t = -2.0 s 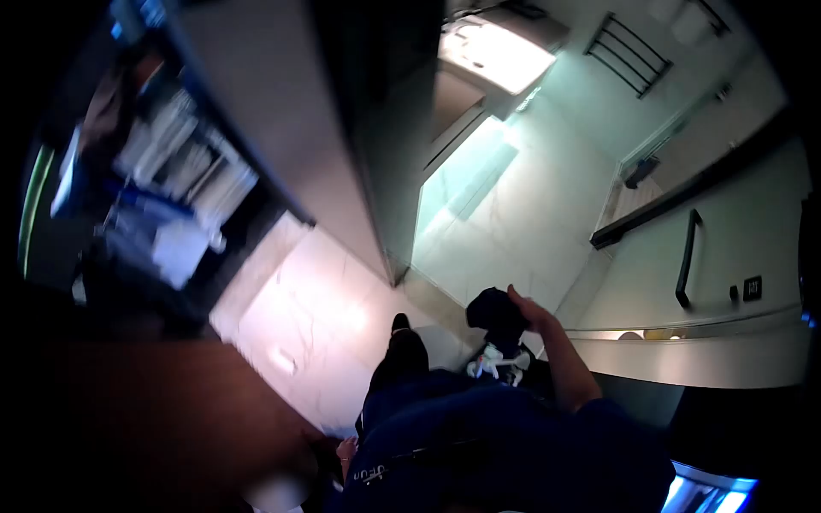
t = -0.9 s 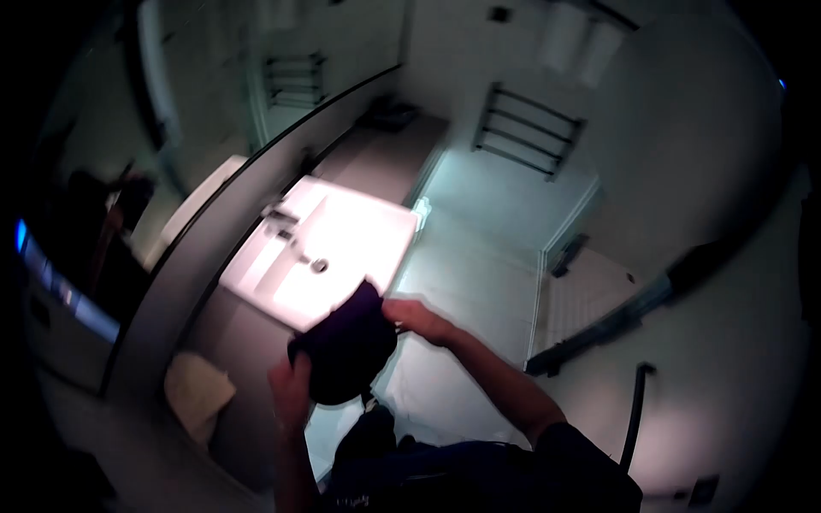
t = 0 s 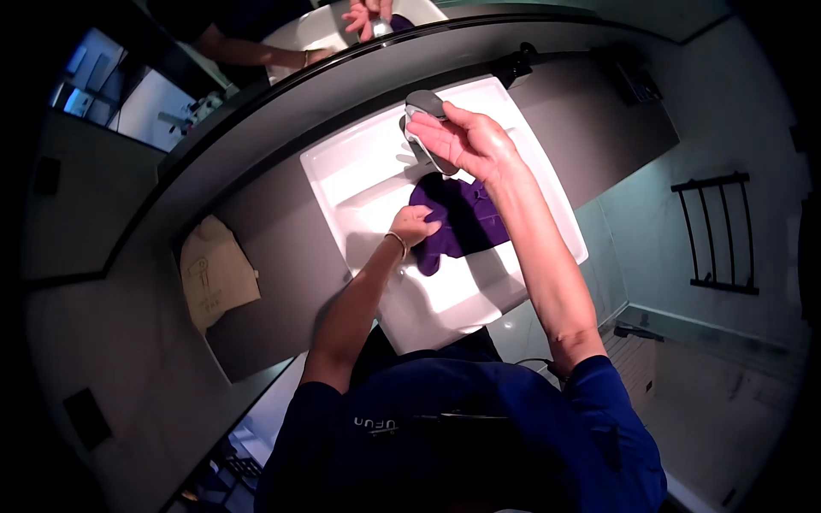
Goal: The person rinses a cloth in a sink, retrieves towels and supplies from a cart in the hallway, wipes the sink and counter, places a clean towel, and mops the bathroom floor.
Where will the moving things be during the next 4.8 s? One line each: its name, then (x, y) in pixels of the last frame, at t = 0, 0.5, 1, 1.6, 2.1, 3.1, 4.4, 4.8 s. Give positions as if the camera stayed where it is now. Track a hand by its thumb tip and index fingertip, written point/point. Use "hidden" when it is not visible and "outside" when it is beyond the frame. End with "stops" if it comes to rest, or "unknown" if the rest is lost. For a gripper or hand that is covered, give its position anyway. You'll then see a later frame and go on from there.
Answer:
purple cloth: (455, 218) (459, 218) (441, 217) (466, 219) (441, 208) (442, 234) (495, 236) (484, 231)
left hand: (439, 224)/(436, 216) (390, 199)/(398, 199) (385, 253)/(411, 241) (415, 239)/(444, 250) (425, 215)/(430, 209) (411, 220)/(435, 216) (495, 214)/(524, 217) (494, 226)/(534, 224)
right hand: (450, 102)/(429, 111) (483, 214)/(479, 202) (439, 202)/(435, 201) (461, 214)/(456, 209) (471, 195)/(474, 190) (414, 301)/(413, 266) (501, 216)/(492, 208) (491, 224)/(466, 220)

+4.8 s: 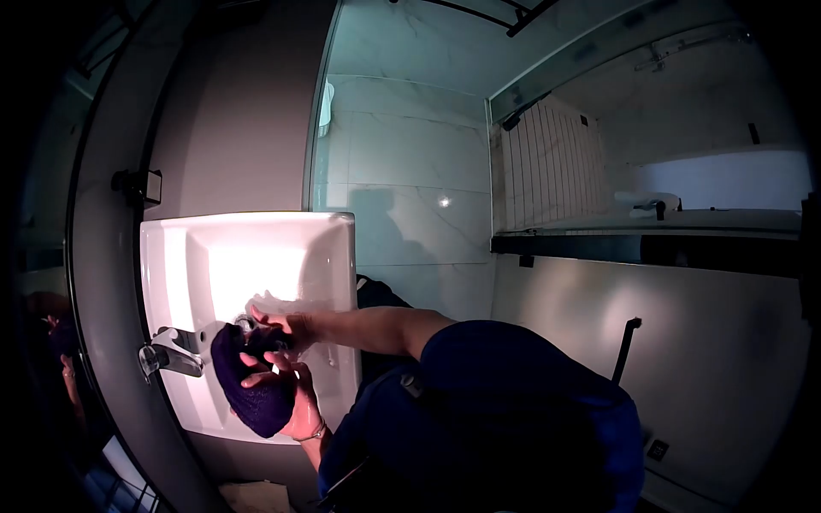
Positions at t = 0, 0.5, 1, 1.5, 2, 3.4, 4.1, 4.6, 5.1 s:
purple cloth: (250, 374) (274, 357) (278, 363) (273, 358) (264, 386) (244, 373) (239, 378) (282, 406) (282, 366)
chrome faucet lever: (150, 359) (150, 359) (150, 359) (150, 359) (150, 359) (167, 379) (152, 358) stops
left hand: (236, 401)/(246, 351) (293, 366)/(292, 352) (299, 368)/(267, 346) (260, 372)/(247, 377) (303, 381)/(288, 377) (233, 402)/(242, 354) (231, 399)/(225, 386) (325, 406)/(311, 405) (320, 353)/(315, 345)
right hand: (258, 330)/(248, 352) (246, 360)/(250, 348) (261, 373)/(262, 361) (263, 321)/(268, 336) (257, 392)/(266, 388) (179, 382)/(203, 365) (203, 334)/(216, 342) (266, 408)/(277, 400) (267, 385)/(275, 379)

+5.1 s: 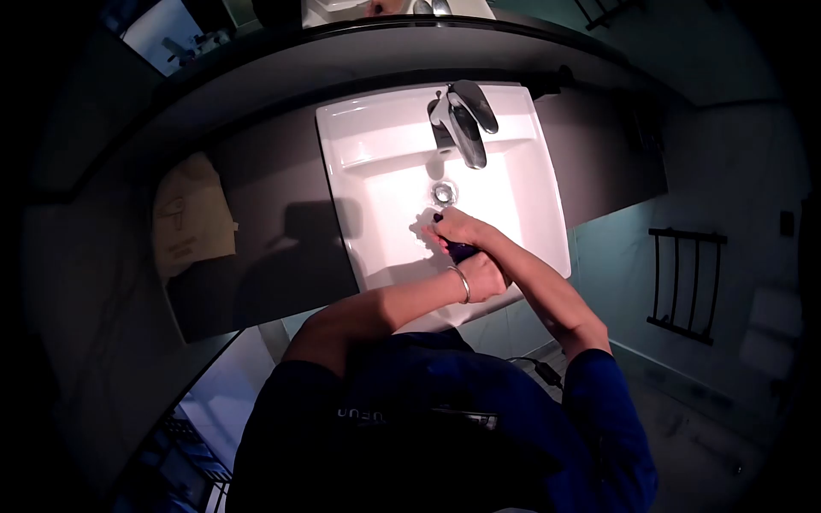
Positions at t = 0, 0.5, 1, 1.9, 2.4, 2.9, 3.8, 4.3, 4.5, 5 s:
purple cloth: (459, 250) (449, 262) (501, 275) (494, 265) (542, 196) (430, 161) (515, 176) (415, 166) (361, 189) (439, 271)
left hand: (489, 286)/(494, 280) (485, 291)/(491, 286) (509, 290)/(517, 279) (486, 272)/(484, 264) (497, 216)/(500, 216) (385, 145)/(386, 153) (464, 168)/(470, 173) (339, 154)/(346, 159) (298, 201)/(304, 204) (419, 334)/(406, 340)
right hand: (424, 233)/(438, 242) (423, 248)/(429, 256) (495, 242)/(478, 252) (500, 284)/(480, 268) (570, 179)/(562, 159) (455, 151)/(466, 142) (562, 155)/(552, 149) (458, 157)/(454, 160) (373, 182)/(378, 189) (450, 281)/(466, 284)

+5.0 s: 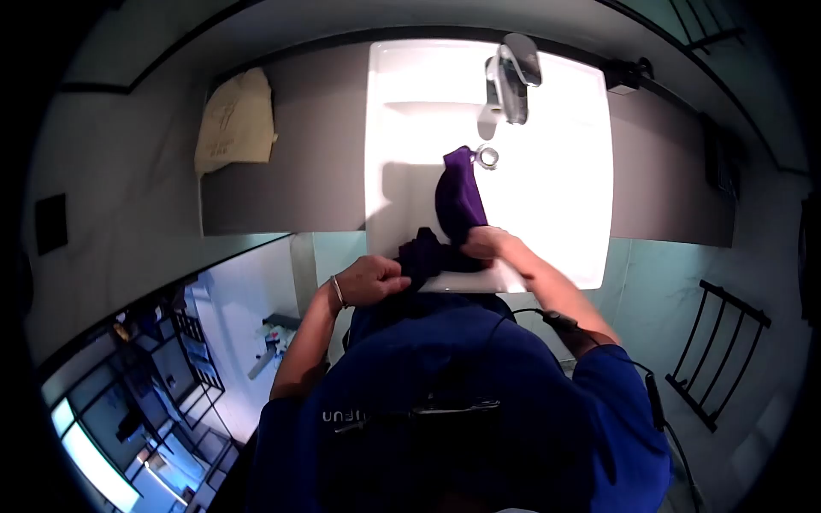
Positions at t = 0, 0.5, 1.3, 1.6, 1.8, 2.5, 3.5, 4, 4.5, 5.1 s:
purple cloth: (455, 231) (507, 196) (402, 264) (466, 217) (434, 228) (503, 216) (189, 348) (176, 347) (140, 316) hidden
left hand: (408, 287)/(393, 289) (478, 219)/(464, 220) (354, 306)/(344, 301) (380, 304)/(388, 283) (373, 288)/(379, 278) (347, 267)/(349, 259) (207, 356)/(220, 344) (174, 343)/(178, 332) (140, 328)/(138, 320) (151, 290)/(153, 286)
right hand: (469, 249)/(485, 258) (517, 174)/(522, 155) (435, 246)/(446, 237) (484, 196)/(507, 175) (437, 218)/(434, 199) (543, 241)/(539, 220) (169, 339)/(173, 327) (176, 357)/(174, 341) (162, 268)/(164, 262) (157, 266)/(165, 261)

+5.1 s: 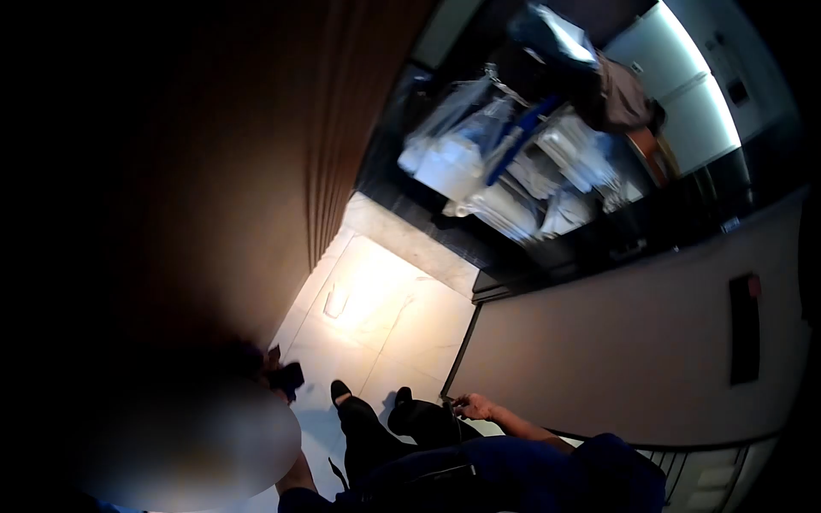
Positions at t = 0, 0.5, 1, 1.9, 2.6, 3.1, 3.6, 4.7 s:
left hand: (264, 393)/(265, 384) (333, 364)/(331, 364) (436, 206)/(434, 206) (535, 354)/(533, 352) (534, 285)/(530, 279) (559, 143)/(554, 139) (644, 119)/(649, 120) (667, 116)/(666, 117)
right hand: (453, 411)/(453, 407) (495, 350)/(493, 350) (546, 264)/(541, 266) (456, 414)/(447, 415) (552, 354)/(546, 356) (625, 173)/(619, 172) (662, 153)/(657, 151) (675, 179)/(677, 181)

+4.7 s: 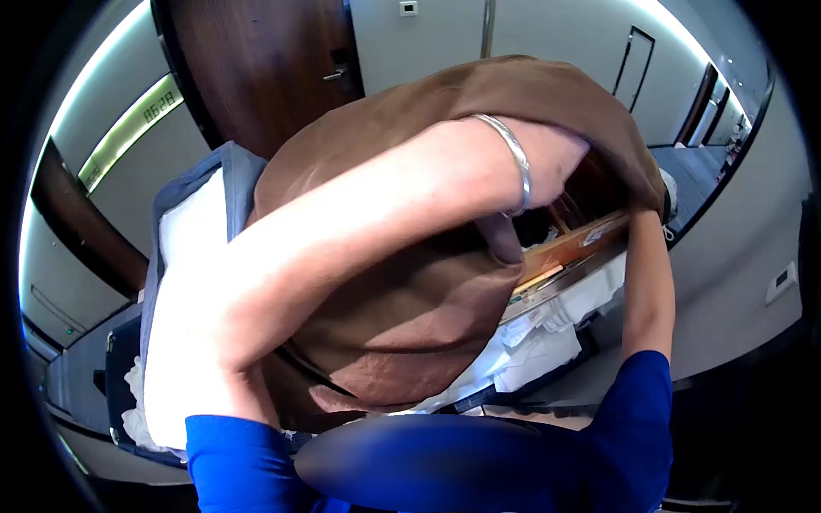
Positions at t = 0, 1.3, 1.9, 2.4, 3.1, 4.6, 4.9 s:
brown fabric cart cover: (430, 231) (419, 203) (429, 222) (403, 253) (377, 237) (231, 333) (231, 333)
white toothbrush packets: hidden hidden (543, 170) (481, 211) hidden (171, 508) (130, 506)
left hand: (569, 169)/(563, 156) (526, 127)/(533, 69) (530, 155)/(512, 135) (501, 194)/(486, 197) (374, 121)/(396, 100) outside/(117, 468) outside/(151, 493)
right hand: (631, 162)/(636, 158) (607, 127)/(611, 121) (537, 115)/(537, 97) (525, 155)/(524, 133) (568, 124)/(579, 94) (184, 468)/(154, 433) (215, 471)/(171, 444)

